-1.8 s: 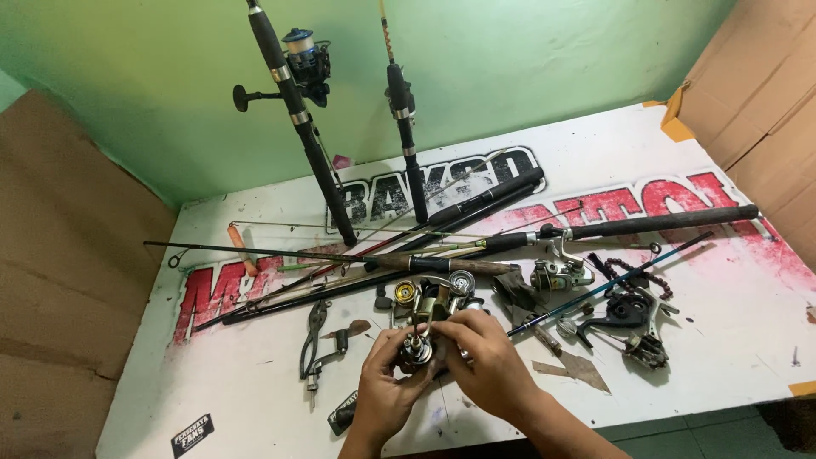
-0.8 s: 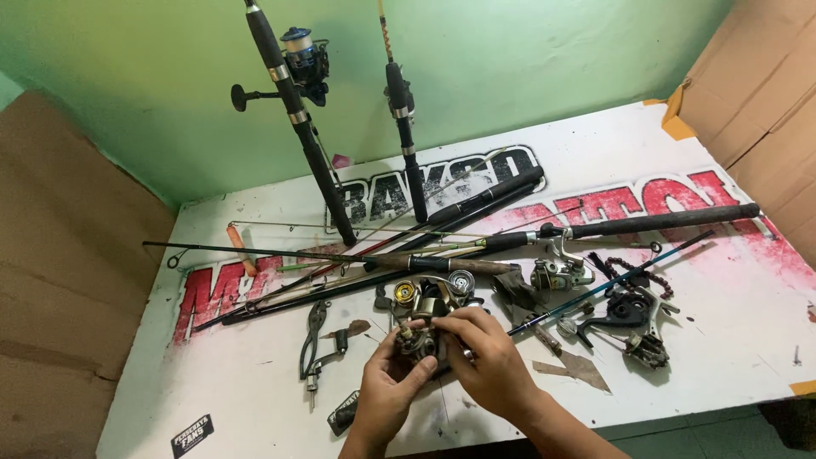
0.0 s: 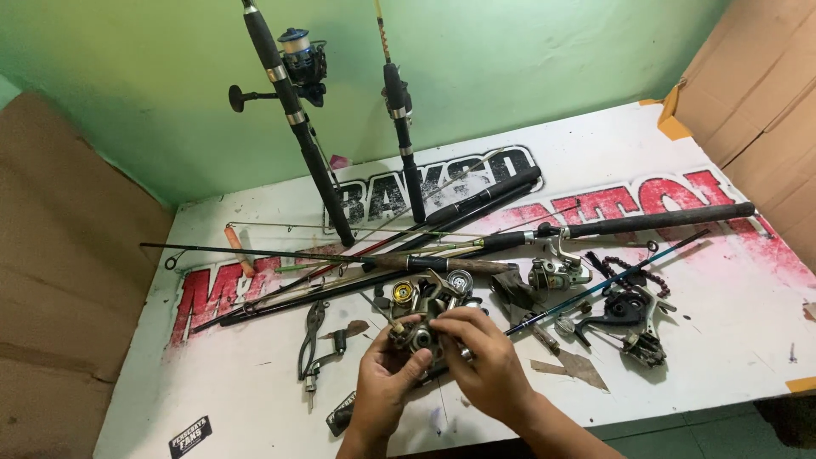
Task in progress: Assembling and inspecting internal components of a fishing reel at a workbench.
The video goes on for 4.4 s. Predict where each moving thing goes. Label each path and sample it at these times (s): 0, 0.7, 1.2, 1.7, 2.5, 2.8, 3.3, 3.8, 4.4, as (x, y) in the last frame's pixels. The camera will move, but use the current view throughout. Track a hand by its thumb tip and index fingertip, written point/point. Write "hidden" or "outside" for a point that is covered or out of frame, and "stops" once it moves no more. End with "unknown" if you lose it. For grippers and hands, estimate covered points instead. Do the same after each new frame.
left hand: (428, 356)/(420, 321) (427, 353)/(416, 315) (424, 353)/(411, 314) (417, 349)/(400, 301) (424, 349)/(407, 310) (420, 350)/(403, 311) (422, 350)/(402, 309) (421, 350)/(403, 311) (410, 345)/(394, 308)
right hand: (444, 343)/(435, 327) (442, 344)/(434, 326) (447, 348)/(434, 328) (443, 352)/(439, 333) (443, 354)/(437, 336) (443, 355)/(435, 338) (441, 357)/(436, 339) (438, 360)/(436, 346) (433, 371)/(428, 356)

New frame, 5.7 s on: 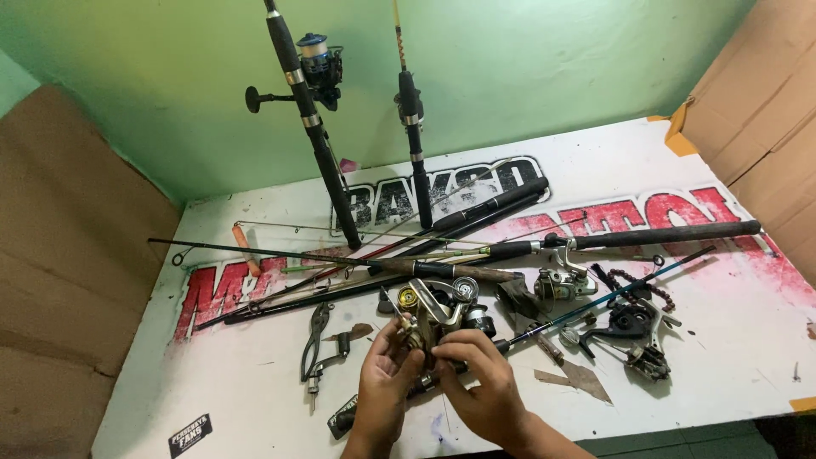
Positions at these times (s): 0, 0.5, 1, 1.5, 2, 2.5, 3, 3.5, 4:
left hand: (420, 354)/(408, 318) (423, 357)/(419, 322) (423, 357)/(416, 320) (421, 362)/(420, 322) (425, 360)/(422, 324) (427, 363)/(429, 325) (425, 364)/(427, 325) (424, 365)/(418, 322) (424, 359)/(413, 318)
right hand: (440, 368)/(438, 354) (448, 364)/(441, 350) (446, 365)/(441, 351) (446, 367)/(444, 345) (448, 359)/(446, 342) (449, 358)/(448, 339) (449, 356)/(447, 339) (449, 359)/(444, 344) (447, 361)/(442, 346)

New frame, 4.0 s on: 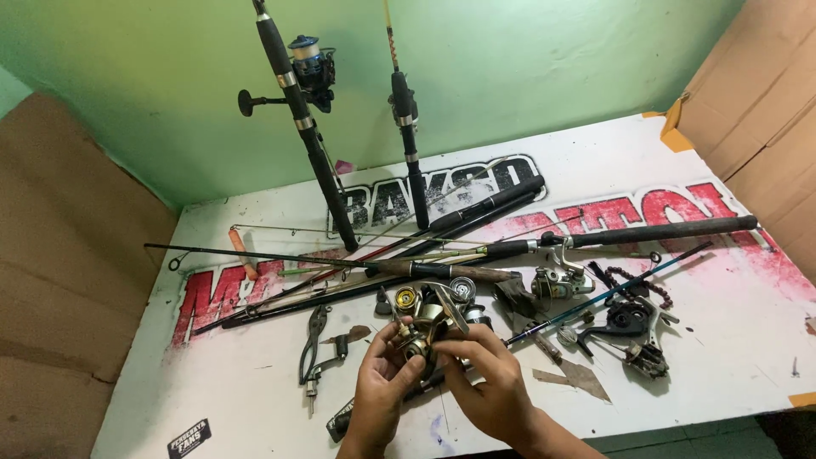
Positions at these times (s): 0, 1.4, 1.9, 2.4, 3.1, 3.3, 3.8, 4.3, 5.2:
left hand: (421, 361)/(410, 321) (431, 368)/(414, 330) (429, 364)/(414, 330) (430, 367)/(418, 334) stops

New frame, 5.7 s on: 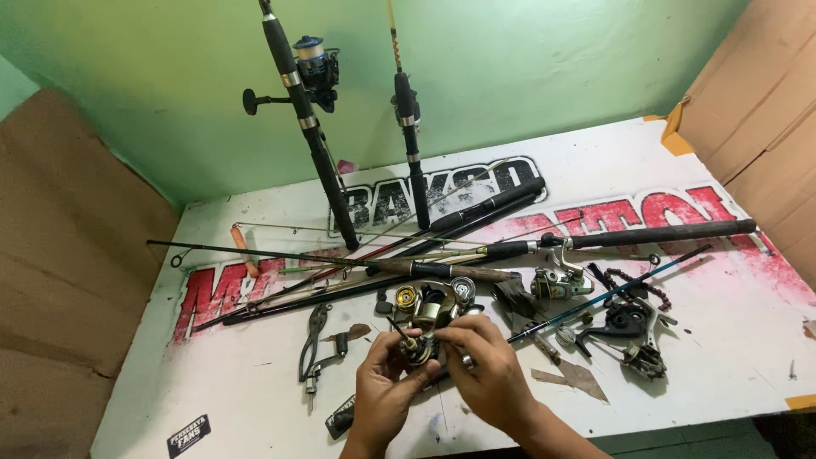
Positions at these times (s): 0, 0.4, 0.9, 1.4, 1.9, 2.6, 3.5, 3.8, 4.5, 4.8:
right hand: (448, 352)/(439, 337) (449, 352)/(439, 336) (446, 352)/(437, 335) (448, 351)/(438, 334) (452, 347)/(445, 328) (450, 330)/(439, 329) (445, 356)/(436, 336) stops

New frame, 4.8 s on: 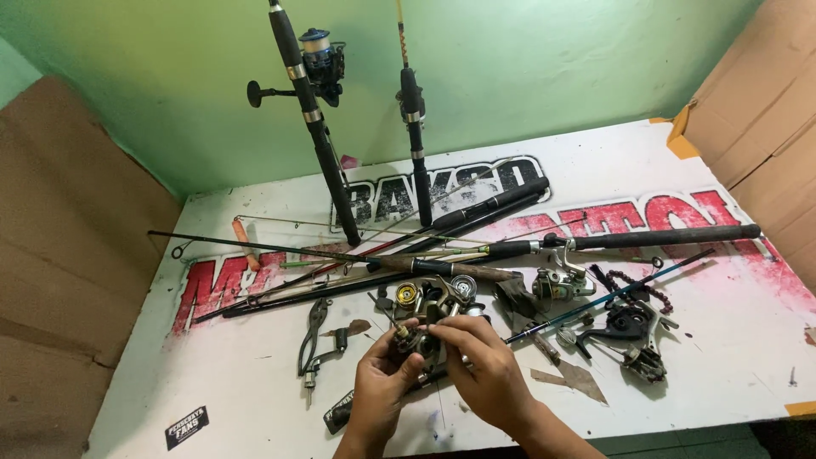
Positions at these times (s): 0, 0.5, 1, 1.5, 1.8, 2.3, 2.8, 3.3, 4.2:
metal fishing reel body: (416, 340) (415, 336) (414, 332) (411, 331) (410, 333) (412, 333) (411, 334) (410, 333) (387, 331)
left hand: (422, 357)/(416, 323) (417, 354)/(410, 322) (414, 351)/(407, 321) (413, 352)/(403, 322) (411, 350)/(406, 320) (411, 350)/(403, 322) (413, 350)/(403, 324) (410, 348)/(401, 320) (387, 348)/(378, 317)
right hand: (447, 350)/(433, 332) (445, 358)/(430, 337) (444, 362)/(428, 345) (442, 361)/(426, 346) (441, 362)/(426, 347) (440, 365)/(426, 350) (441, 367)/(425, 352) (441, 375)/(424, 361) (517, 321)/(510, 296)

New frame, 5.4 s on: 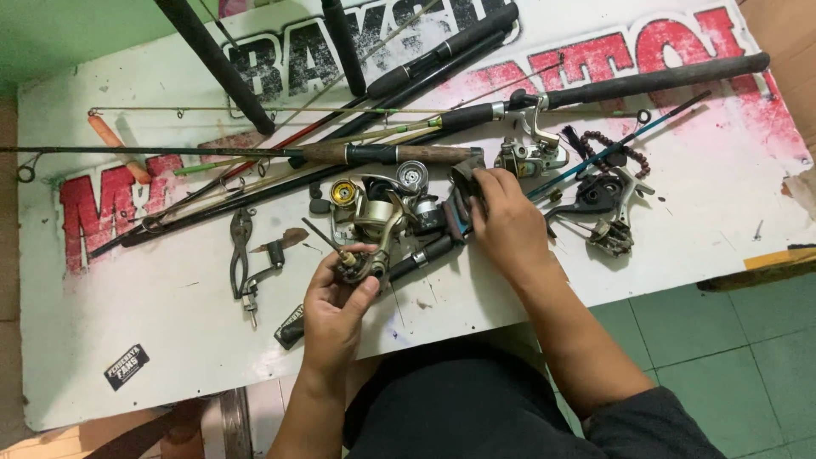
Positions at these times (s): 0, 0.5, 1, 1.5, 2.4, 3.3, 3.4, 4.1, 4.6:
metal fishing reel body: (366, 264) (381, 268) (400, 279) (401, 268) (411, 236) (414, 212) stops
dirty gray rag: (467, 182) (459, 204) (411, 267) (407, 248) (417, 214) (418, 195) (415, 191) (420, 199) (422, 205)
left hand: (375, 285)/(362, 249) (384, 293)/(375, 252) (400, 301)/(390, 271) (407, 292)/(399, 260) (411, 261)/(408, 230) (417, 237)/(408, 206) (413, 236)/(409, 211) (416, 239)/(410, 211) (416, 243)/(410, 212)
right hand: (477, 199)/(480, 168) (474, 199)/(478, 194) (425, 297)/(421, 288) (415, 291)/(413, 270) (420, 264)/(418, 249) (424, 234)/(423, 224) (427, 237)/(426, 223) (421, 238)/(420, 225) (420, 245)/(421, 232)

